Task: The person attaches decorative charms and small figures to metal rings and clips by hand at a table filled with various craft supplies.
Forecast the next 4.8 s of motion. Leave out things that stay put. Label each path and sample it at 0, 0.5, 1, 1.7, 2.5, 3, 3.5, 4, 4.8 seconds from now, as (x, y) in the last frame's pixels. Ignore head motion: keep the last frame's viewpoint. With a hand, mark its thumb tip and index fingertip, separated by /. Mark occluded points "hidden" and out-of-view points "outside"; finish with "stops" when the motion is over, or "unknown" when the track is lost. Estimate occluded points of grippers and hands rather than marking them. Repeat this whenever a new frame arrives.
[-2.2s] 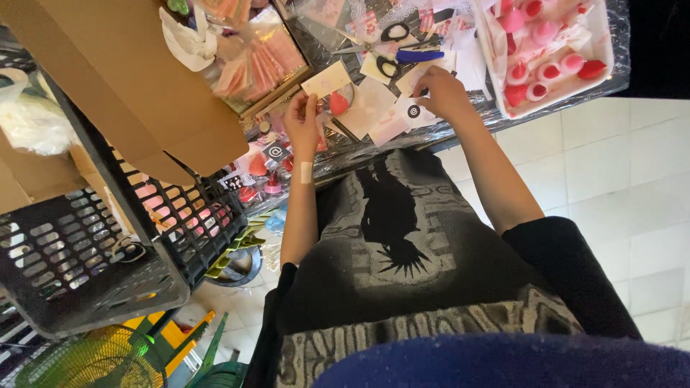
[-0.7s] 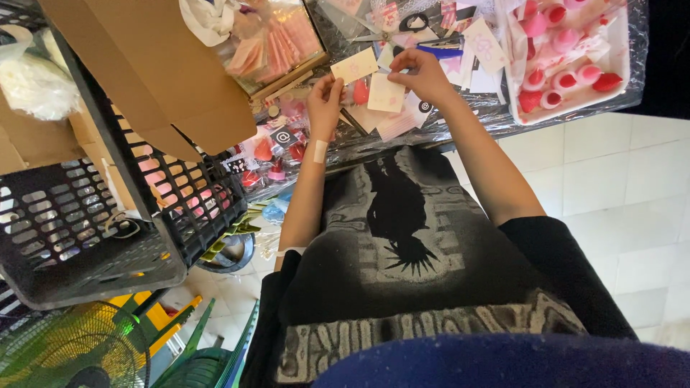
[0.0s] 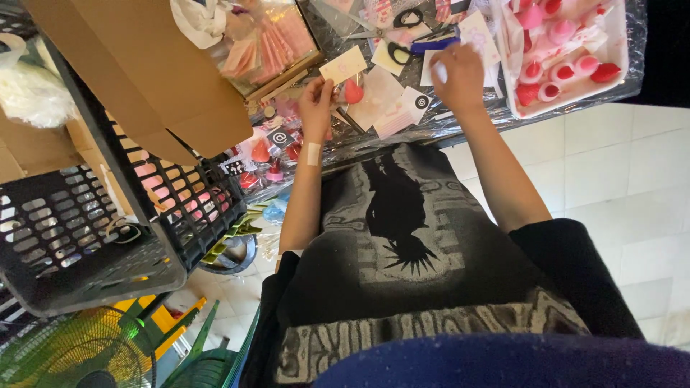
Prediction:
pink printed card with cream back: (343, 66) (348, 67) (349, 67) (345, 70) (347, 68) (351, 66) (354, 70) (359, 74) (365, 80)
pale card with faint pink print: (433, 69) (414, 79) (363, 92) (434, 70) (434, 70) (434, 70) (434, 70) hidden hidden
white card with pink lettering: (480, 37) (480, 37) (480, 37) (487, 29) (503, 22) hidden hidden hidden hidden
left hand: (329, 82)/(330, 79) (334, 83)/(335, 77) (336, 83)/(336, 78) (331, 84)/(332, 81) (334, 83)/(333, 80) (338, 81)/(337, 77) (338, 84)/(339, 81) (344, 86)/(345, 83) (349, 88)/(350, 83)
right hand: (438, 64)/(438, 59) (419, 80)/(423, 77) (378, 89)/(384, 87) (465, 59)/(476, 41) (499, 29)/(504, 19) (463, 45)/(482, 19) (467, 39)/(466, 31) (431, 41)/(429, 31) (379, 84)/(381, 81)

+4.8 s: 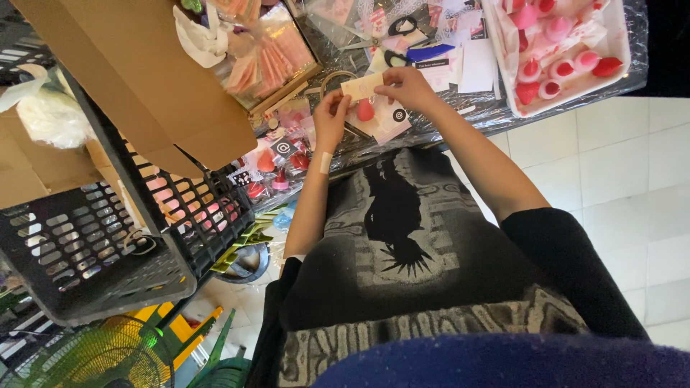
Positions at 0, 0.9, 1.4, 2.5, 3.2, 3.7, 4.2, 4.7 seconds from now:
pink printed card with cream back: (362, 87) (366, 88) (363, 90) (319, 97) (321, 118) (329, 123) (343, 137) (362, 146)
left hand: (348, 96)/(349, 91) (356, 101)/(351, 99) (354, 100)/(351, 97) (315, 111)/(314, 102) (314, 130)/(316, 122) (322, 135)/(322, 128) (334, 157)/(335, 146) (350, 166)/(350, 155)
right hand: (376, 91)/(378, 88) (380, 91)/(385, 83) (376, 96)/(378, 88) (379, 71)/(380, 60) (341, 127)/(340, 117) (344, 122)/(344, 120) (354, 121)/(352, 131) (367, 138)/(370, 135)

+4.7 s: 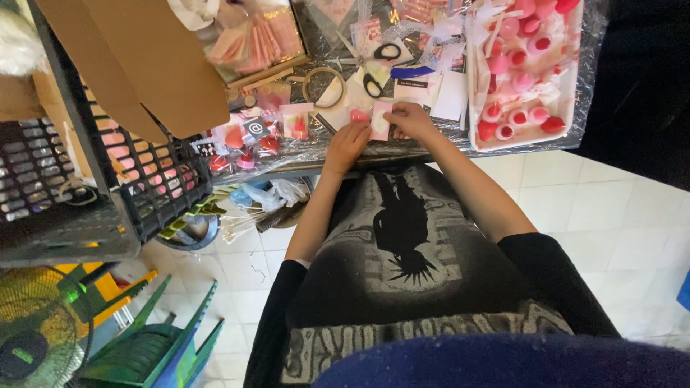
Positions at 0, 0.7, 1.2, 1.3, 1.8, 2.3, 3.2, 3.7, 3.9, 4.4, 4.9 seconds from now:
pink printed card with cream back: (381, 121) (382, 121) (398, 116) (397, 115) (384, 127) (388, 128) (381, 125) (364, 120) (359, 113) (360, 106) (359, 112)
left hand: (366, 137)/(370, 126) (370, 140)/(372, 131) (361, 143)/(369, 131) (362, 143)/(370, 134) (361, 144)/(370, 137) (361, 142)/(366, 134) (372, 145)/(372, 139) (347, 134)/(344, 130) (343, 127)/(342, 120) (344, 123)/(340, 113) (343, 120)/(337, 114)
right hand: (385, 115)/(386, 114) (387, 116)/(387, 115) (403, 110)/(406, 107) (401, 112)/(406, 97) (390, 123)/(394, 104) (391, 125)/(393, 111) (387, 123)/(391, 111) (378, 117)/(374, 111) (375, 110)/(376, 108) stops

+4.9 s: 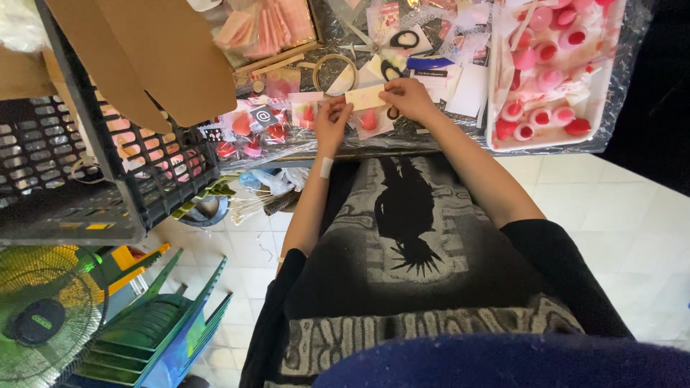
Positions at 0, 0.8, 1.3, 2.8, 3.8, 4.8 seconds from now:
pink printed card with cream back: (365, 98) (360, 91) (362, 90) (359, 87) (363, 71) (365, 72)
left hand: (349, 106)/(343, 99) (346, 102)/(347, 99) (347, 102)/(347, 97) (346, 95)/(345, 93) (349, 81)/(346, 75) (351, 81)/(348, 76)
right hand: (381, 95)/(385, 93) (379, 101)/(381, 98) (375, 106)/(386, 93) (374, 102)/(384, 85) (384, 81)/(385, 71) (386, 78)/(386, 73)

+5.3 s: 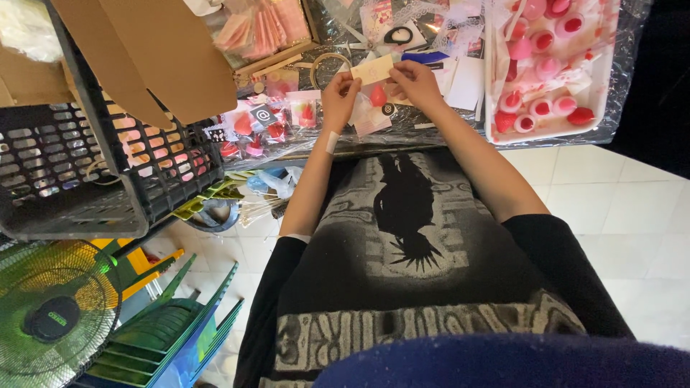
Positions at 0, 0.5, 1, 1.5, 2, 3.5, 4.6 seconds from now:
pink printed card with cream back: (372, 70) (374, 72) (374, 74) (376, 69) (413, 95) (419, 77) (406, 76)
left hand: (358, 80)/(355, 76) (360, 80)/(356, 78) (361, 82)/(357, 78) (364, 80)/(359, 78) (404, 118)/(400, 105) (390, 84)/(392, 80) (387, 79)/(389, 78)
right hand: (392, 70)/(390, 69) (393, 73)/(392, 73) (393, 76)/(393, 76) (394, 76)/(396, 69) (412, 91)/(412, 93) (401, 95)/(410, 73) (404, 70)/(410, 65)

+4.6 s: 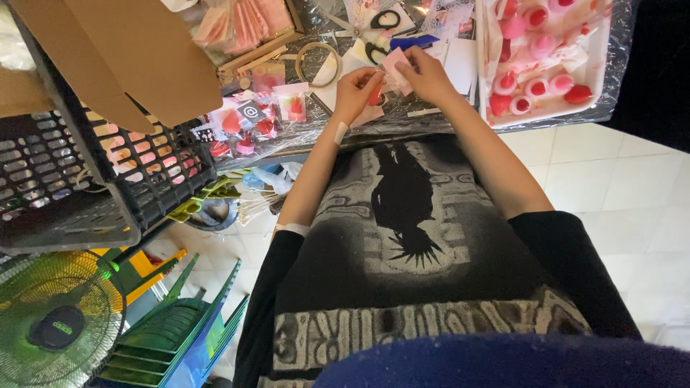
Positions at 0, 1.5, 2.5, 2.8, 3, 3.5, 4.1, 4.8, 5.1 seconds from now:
left hand: (380, 75)/(382, 74) (372, 71)/(373, 73) (371, 71)/(376, 68) (372, 72)/(376, 70) (368, 70)/(375, 70) stops

